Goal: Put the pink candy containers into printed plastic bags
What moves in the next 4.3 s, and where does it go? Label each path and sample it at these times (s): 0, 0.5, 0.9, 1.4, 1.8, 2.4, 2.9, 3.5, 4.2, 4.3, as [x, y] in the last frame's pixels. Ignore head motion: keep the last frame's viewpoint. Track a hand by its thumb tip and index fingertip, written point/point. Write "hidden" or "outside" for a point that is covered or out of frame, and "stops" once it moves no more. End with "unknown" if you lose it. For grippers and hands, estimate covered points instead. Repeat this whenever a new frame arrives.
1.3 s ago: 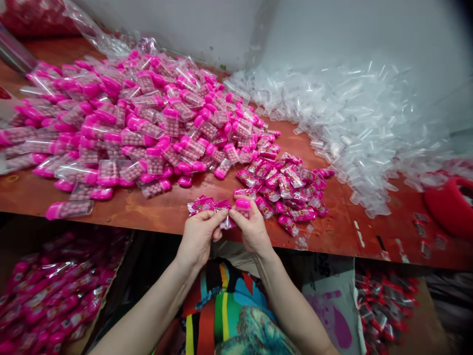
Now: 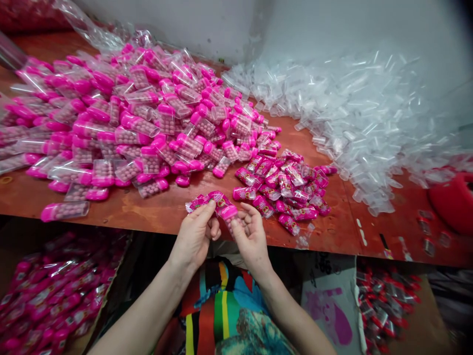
pink-capped candy container: [231, 218] [235, 219] [233, 216] [229, 210] [228, 210] [291, 184] hidden hidden hidden hidden
printed pink plastic bag: [218, 202] [214, 207] [221, 201] [226, 205] [227, 208] [291, 184] hidden hidden hidden hidden
printed pink plastic bag: hidden hidden hidden hidden hidden hidden [200, 206] [202, 199] [210, 185] [211, 182]
left hand: [219, 202]/[219, 213] [230, 209]/[234, 223] [235, 215]/[236, 230] [236, 215]/[236, 230] [235, 212]/[231, 228] [207, 219]/[212, 229] [201, 215]/[196, 201] [199, 204]/[192, 220] [216, 186]/[213, 199] [216, 184]/[213, 198]
right hand: [233, 219]/[240, 205] [230, 228]/[236, 207] [238, 221]/[238, 203] [239, 218]/[236, 205] [239, 223]/[235, 206] [270, 196]/[277, 181] [212, 209]/[206, 204] [216, 204]/[214, 194] [218, 184]/[222, 179] [217, 184]/[219, 179]

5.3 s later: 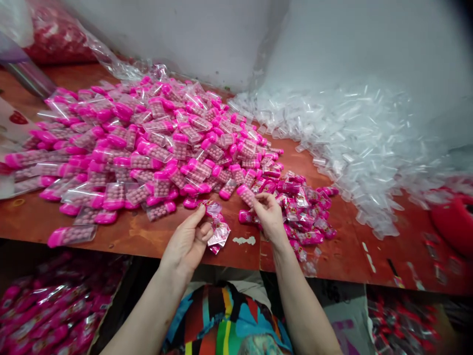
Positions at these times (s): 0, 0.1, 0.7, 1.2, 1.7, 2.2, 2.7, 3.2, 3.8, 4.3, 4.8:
pink-capped candy container: [247, 195] [245, 202] [241, 238] [242, 239] [243, 246] [242, 245] [241, 245] [238, 237] [238, 231] [247, 227] hidden
printed pink plastic bag: [211, 208] [214, 210] [222, 215] [226, 220] [229, 223] [229, 224] [228, 226] [232, 230] [237, 230] [247, 226] hidden
left hand: [210, 207]/[204, 214] [211, 208]/[206, 213] [222, 216]/[219, 223] [230, 224]/[229, 234] [238, 230]/[233, 244] [238, 231]/[235, 246] [238, 235]/[235, 252] [241, 238]/[234, 252] [248, 242]/[247, 251] [254, 237]/[254, 251] [292, 221]/[285, 202]
right hand: [255, 200]/[256, 197] [252, 207]/[253, 199] [248, 242]/[247, 230] [242, 250]/[249, 236] [240, 258]/[246, 240] [239, 252]/[243, 238] [240, 252]/[245, 240] [238, 251]/[246, 234] [241, 247]/[242, 236] [249, 242]/[250, 236] [291, 225]/[267, 215]

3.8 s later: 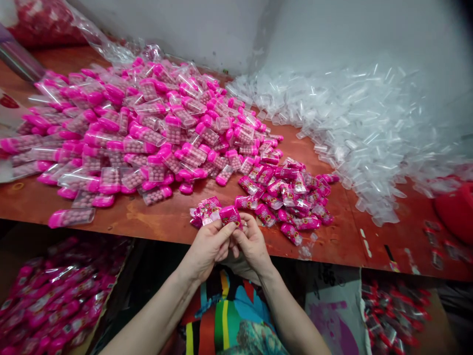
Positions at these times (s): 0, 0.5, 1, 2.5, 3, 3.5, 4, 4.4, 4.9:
pink-capped candy container: [231, 215] [240, 211] hidden hidden hidden hidden hidden hidden hidden
printed pink plastic bag: [229, 214] [239, 210] hidden hidden hidden hidden hidden hidden hidden
pink-capped candy container: [224, 175] [224, 175] [224, 175] [255, 213] [252, 218] [246, 222] [238, 229] [234, 232] [234, 235]
printed pink plastic bag: hidden hidden hidden [228, 210] [231, 224] [219, 218] [219, 219] [217, 211] [219, 213]
left hand: [239, 224]/[238, 234] [245, 220]/[245, 233] [283, 204]/[278, 185] [227, 221]/[228, 216] [234, 224]/[224, 241] [218, 212]/[211, 227] [217, 212]/[214, 228] [226, 216]/[224, 228] [230, 219]/[227, 241]
right hand: [234, 230]/[236, 220] [241, 225]/[243, 220] [284, 208]/[261, 200] [238, 216]/[243, 211] [235, 220]/[240, 215] [246, 227]/[237, 220] [234, 240]/[240, 216] [229, 244]/[235, 219] [227, 249]/[235, 219]

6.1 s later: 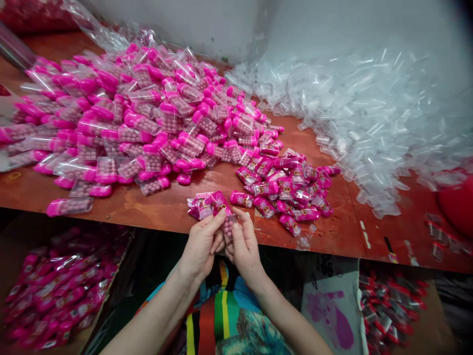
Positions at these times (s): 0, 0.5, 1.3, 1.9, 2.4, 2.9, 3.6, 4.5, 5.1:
pink-capped candy container: [228, 226] [228, 220] [232, 216] [229, 216] [232, 216] [269, 210] [338, 199] stops
printed pink plastic bag: [220, 203] [217, 204] [231, 214] [229, 215] [232, 215] [269, 209] [338, 199] stops
printed pink plastic bag: hidden hidden hidden hidden hidden hidden [200, 202] [198, 195] [173, 185]
left hand: [226, 212]/[225, 229] [228, 209]/[223, 226] [237, 219]/[238, 227] [234, 217]/[224, 203] [237, 220]/[224, 202] [208, 213]/[209, 202] [201, 211]/[198, 199] [199, 199]/[193, 211] [173, 185]/[170, 197]
right hand: [235, 225]/[232, 211] [229, 231]/[231, 211] [232, 229]/[233, 206] [236, 231]/[229, 213] [238, 227]/[230, 222] [305, 189]/[287, 190] [213, 207]/[208, 197] [209, 201]/[210, 188] [222, 186]/[219, 190]

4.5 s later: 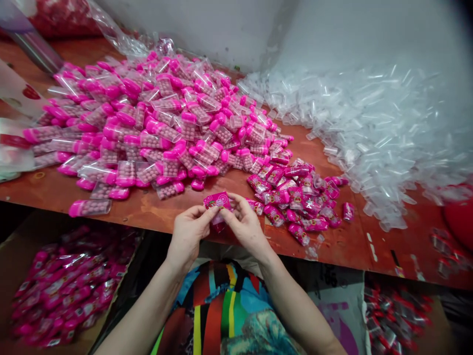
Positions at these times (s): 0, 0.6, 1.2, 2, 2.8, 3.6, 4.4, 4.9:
printed pink plastic bag: [217, 202] [196, 192] [209, 200] [232, 188] [213, 182] [224, 192] [226, 203] [230, 208]
printed pink plastic bag: hidden [236, 190] [230, 203] hidden hidden hidden hidden hidden
pink-capped candy container: hidden hidden hidden hidden [248, 167] [236, 216] [236, 229] [238, 230]
left hand: [219, 207]/[212, 217] [197, 193]/[192, 203] [211, 204]/[206, 216] [237, 194]/[231, 206] [218, 185]/[211, 193] [234, 201]/[231, 216] [237, 214]/[233, 226] [241, 219]/[238, 233]
right hand: [227, 209]/[228, 195] [239, 194]/[236, 197] [238, 206]/[237, 197] [241, 195]/[236, 187] [248, 175]/[245, 167] [240, 220]/[237, 208] [240, 229]/[238, 208] [238, 236]/[238, 216]

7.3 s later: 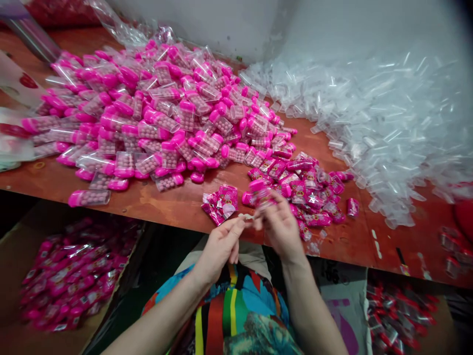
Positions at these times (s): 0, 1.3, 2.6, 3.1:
printed pink plastic bag: hidden [225, 204] [209, 172] [208, 176]
pink-capped candy container: hidden hidden [260, 151] [264, 160]
left hand: [243, 223]/[247, 233] [236, 203]/[232, 209] [218, 179]/[209, 188] [215, 182]/[207, 193]
right hand: [272, 206]/[271, 193] [234, 206]/[232, 200] [253, 153]/[256, 153] [263, 160]/[262, 149]

